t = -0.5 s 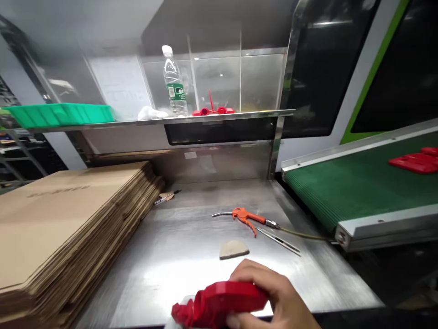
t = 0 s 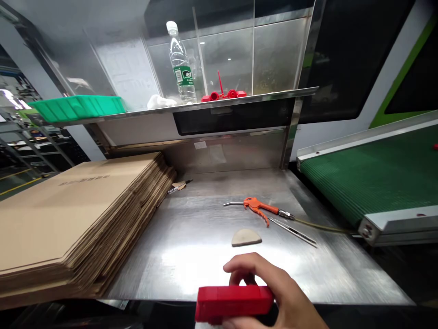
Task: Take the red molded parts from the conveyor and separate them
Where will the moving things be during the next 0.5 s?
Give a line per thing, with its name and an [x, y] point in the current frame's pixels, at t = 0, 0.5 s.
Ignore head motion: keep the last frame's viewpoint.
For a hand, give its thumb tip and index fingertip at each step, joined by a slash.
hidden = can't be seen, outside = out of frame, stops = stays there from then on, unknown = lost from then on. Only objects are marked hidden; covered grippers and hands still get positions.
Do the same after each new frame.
red molded part: [234, 302] [261, 284]
right hand: [231, 326]/[226, 278] [265, 289]/[261, 293]

